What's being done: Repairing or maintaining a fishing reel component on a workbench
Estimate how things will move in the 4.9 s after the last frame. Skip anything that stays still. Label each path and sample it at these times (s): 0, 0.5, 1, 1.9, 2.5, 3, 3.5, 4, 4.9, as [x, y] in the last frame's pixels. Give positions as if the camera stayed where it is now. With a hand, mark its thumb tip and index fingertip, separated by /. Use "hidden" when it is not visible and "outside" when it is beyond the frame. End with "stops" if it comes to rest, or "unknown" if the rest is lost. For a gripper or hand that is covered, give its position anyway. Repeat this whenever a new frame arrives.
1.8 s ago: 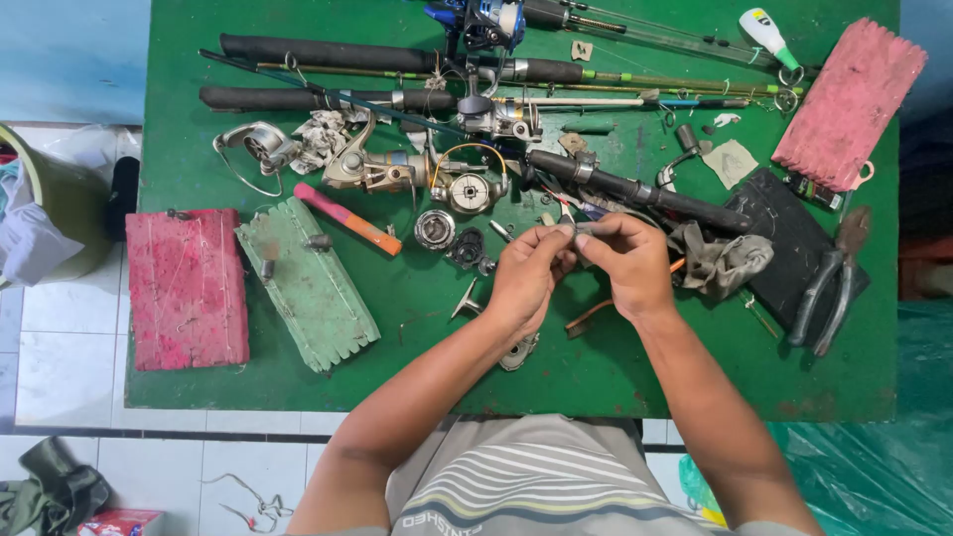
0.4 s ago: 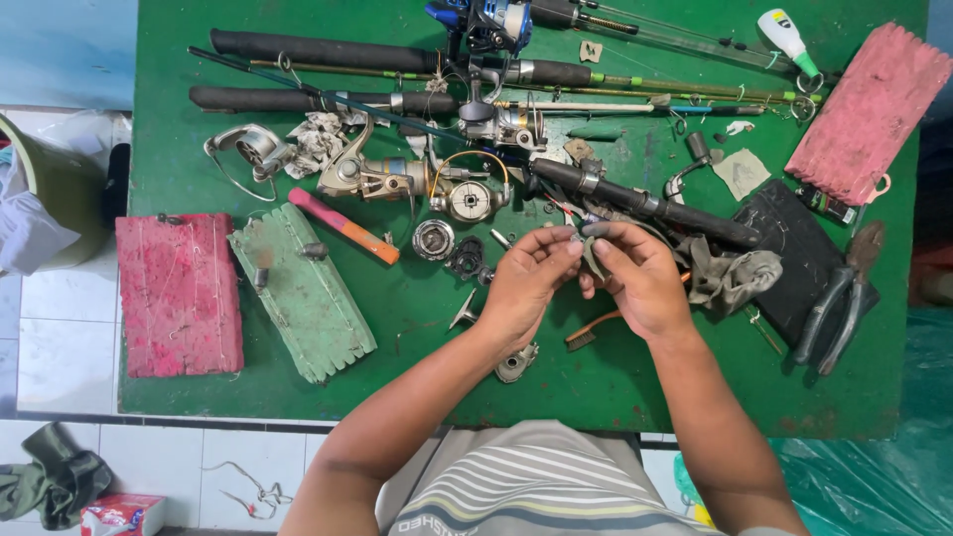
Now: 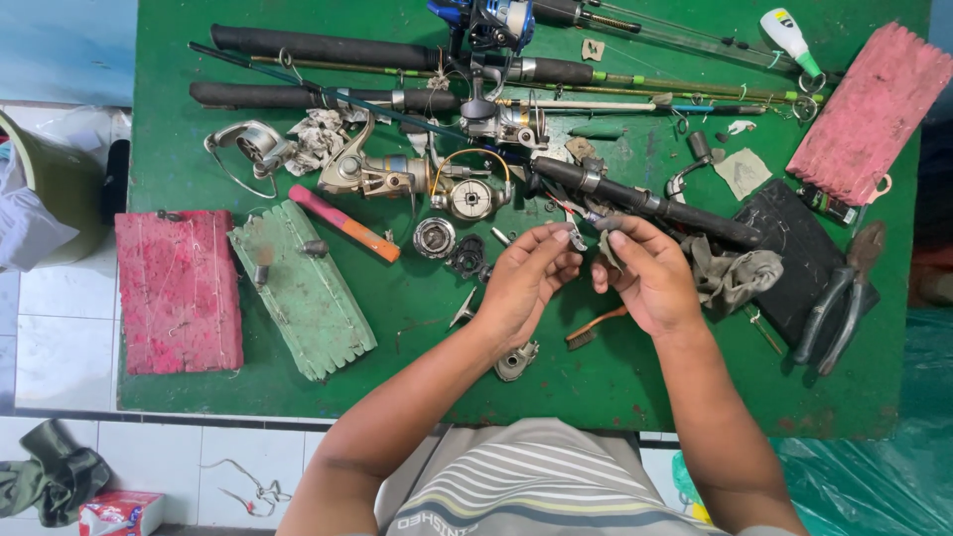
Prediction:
small metal reel part: [576, 240] [575, 238] [573, 235] [575, 239] [592, 249] [593, 250] [589, 251] [590, 253] [591, 258]
left hand: [565, 237]/[571, 228] [569, 243]/[567, 225] [566, 240]/[564, 224] [568, 241]/[565, 219] [587, 251]/[577, 226] [600, 264]/[591, 238] [590, 259]/[583, 239] [591, 258]/[588, 245] [590, 259]/[587, 246]
right hand: [614, 238]/[601, 226] [608, 239]/[597, 225] [609, 247]/[601, 225] [610, 255]/[611, 241] [595, 254]/[604, 246] [609, 248]/[610, 240] [603, 253]/[602, 245] [601, 245]/[600, 252] [595, 253]/[601, 252]

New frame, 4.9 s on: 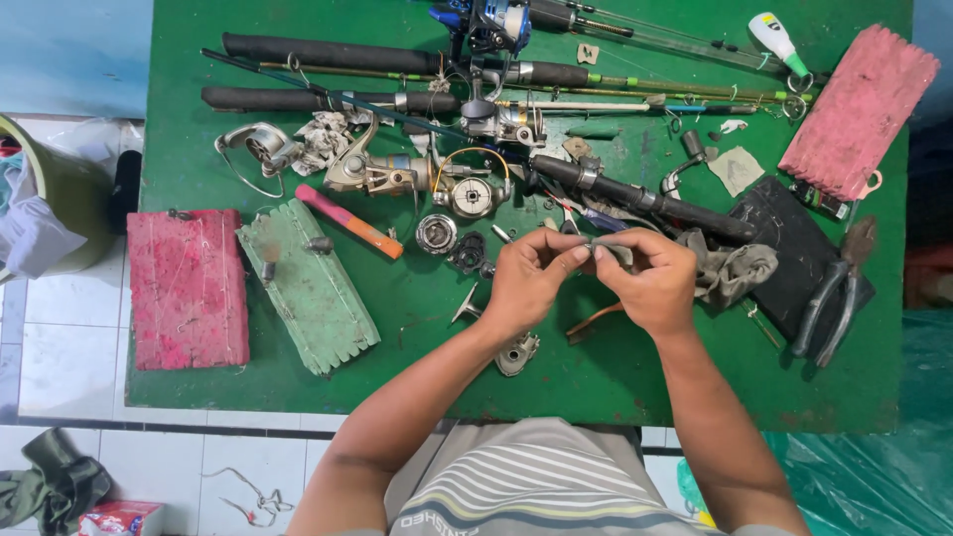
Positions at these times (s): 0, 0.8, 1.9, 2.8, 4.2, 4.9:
right hand: [593, 244]/[598, 243] [597, 241]/[601, 244] [591, 243]/[599, 243] [600, 240]/[607, 246] [597, 239]/[604, 243] [612, 238]/[608, 227]

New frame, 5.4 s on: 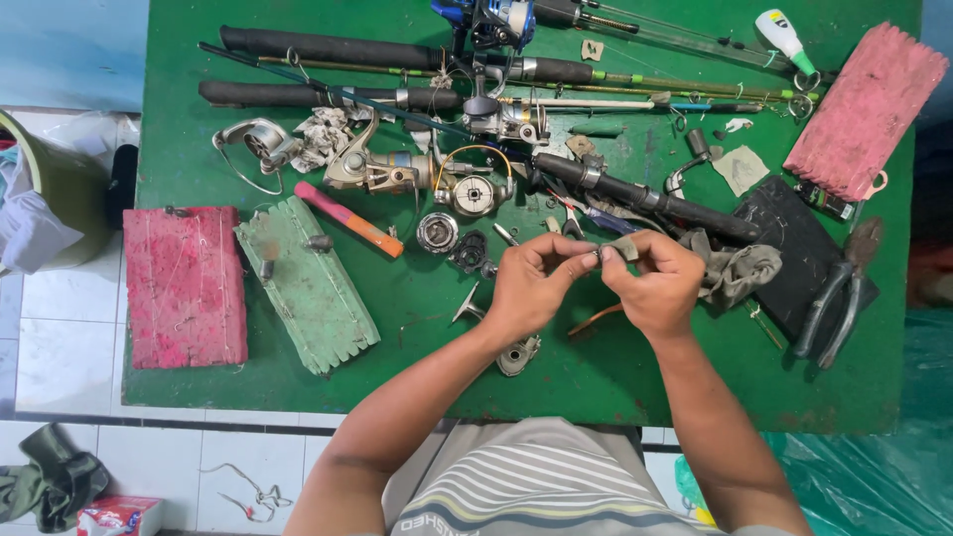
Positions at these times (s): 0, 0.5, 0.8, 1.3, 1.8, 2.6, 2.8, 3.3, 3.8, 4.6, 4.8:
small metal reel part: [597, 255] [595, 252] [594, 252] [593, 252] [574, 233] [582, 231] stops
small folded gray sandpaper piece: [622, 249] [617, 251] [617, 251] [616, 247] [620, 232] [607, 240] stops
left hand: [594, 257]/[590, 242] [591, 254]/[590, 240] [589, 252]/[588, 240] [590, 252]/[587, 240] [570, 235]/[567, 224] [576, 233]/[572, 221] [576, 235]/[572, 221] [585, 242]/[580, 228] stops
right hand: [602, 247]/[614, 255] [597, 248]/[614, 260] [598, 251]/[613, 259] [602, 246]/[613, 255] [608, 234]/[610, 239] [611, 240]/[611, 207] [618, 235]/[612, 224] [601, 232]/[607, 227] [597, 234]/[607, 236] stops

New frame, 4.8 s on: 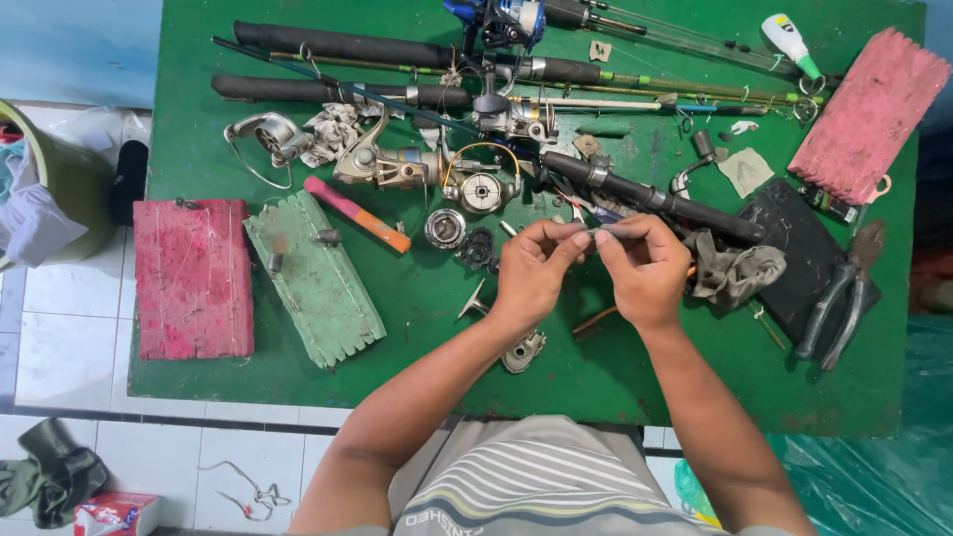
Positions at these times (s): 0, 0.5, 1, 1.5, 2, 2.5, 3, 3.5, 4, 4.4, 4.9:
left hand: [585, 235]/[581, 226] [574, 223]/[572, 216] [590, 237]/[587, 227] [590, 237]/[586, 229] [590, 237]/[587, 228] [586, 236]/[583, 230] [584, 235]/[580, 229] [587, 239]/[582, 231] [583, 234]/[578, 228] [569, 221]/[564, 217] [588, 238]/[584, 232]
right hand: [603, 229]/[610, 233] [624, 223]/[622, 220] [603, 226]/[610, 224] [601, 226]/[610, 226] [602, 226]/[614, 231] [600, 228]/[613, 234] [600, 228]/[612, 235] [602, 226]/[612, 230] [604, 224]/[613, 226] [620, 222]/[627, 222] [601, 225]/[613, 226]

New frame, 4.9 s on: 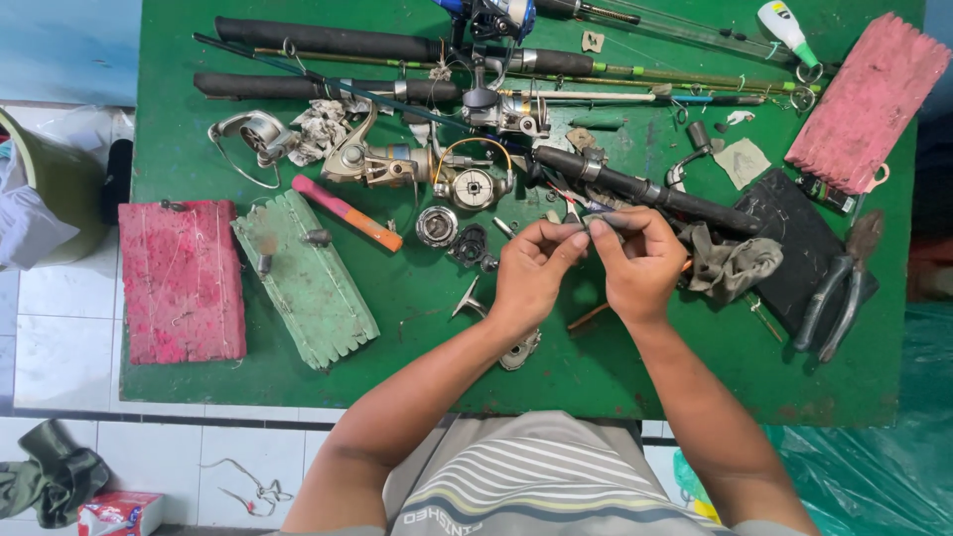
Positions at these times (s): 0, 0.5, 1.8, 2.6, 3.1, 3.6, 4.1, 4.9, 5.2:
left hand: [582, 235]/[579, 229] [572, 226]/[568, 220] [583, 236]/[578, 227] [565, 221]/[562, 213] [579, 234]/[574, 224] [577, 233]/[574, 223] [567, 223]/[565, 211] [560, 224]/[555, 197] [569, 227]/[564, 201]
right hand: [595, 221]/[607, 222] [589, 226]/[600, 230] [602, 223]/[610, 229] [617, 212]/[627, 214] [596, 224]/[608, 229] [594, 231]/[605, 237] [602, 231]/[611, 235] [618, 230]/[616, 225] [612, 234]/[612, 228]

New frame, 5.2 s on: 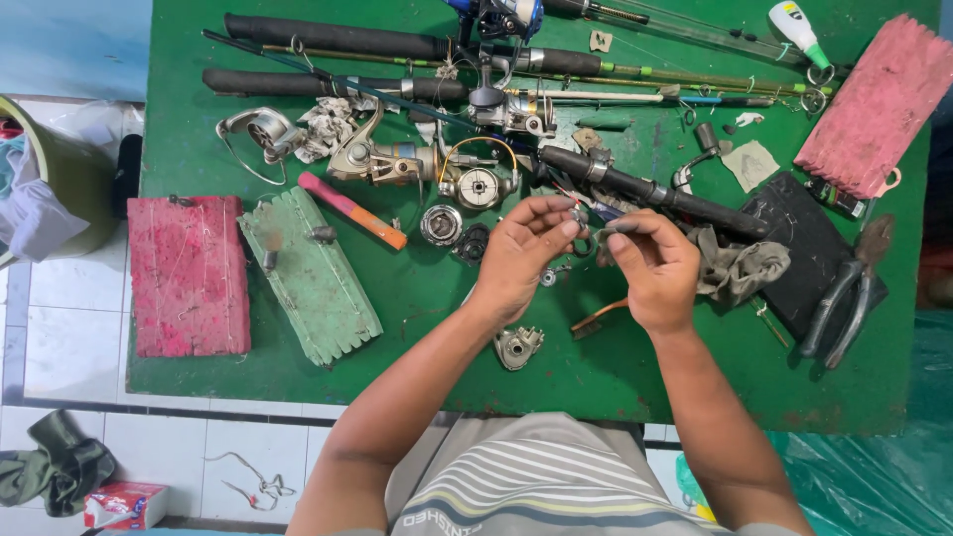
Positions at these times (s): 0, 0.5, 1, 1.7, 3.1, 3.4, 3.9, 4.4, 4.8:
small metal reel part: [581, 228] [596, 236] [593, 236] [597, 236] [596, 235] [596, 242] [596, 239] [595, 238] [590, 231]
left hand: [573, 228]/[569, 202] [591, 240]/[592, 222] [590, 240]/[591, 223] [591, 240]/[592, 223] [592, 239]/[593, 224] [599, 245]/[597, 227] [595, 245]/[596, 228] [595, 242]/[595, 225] [582, 234]/[585, 220]
right hand: [616, 235]/[616, 230] [605, 241]/[614, 243] [606, 239]/[615, 243] [605, 243]/[614, 249] [608, 242]/[615, 249] [615, 231]/[621, 239] [614, 232]/[621, 239] [612, 231]/[621, 239] [600, 240]/[609, 248]

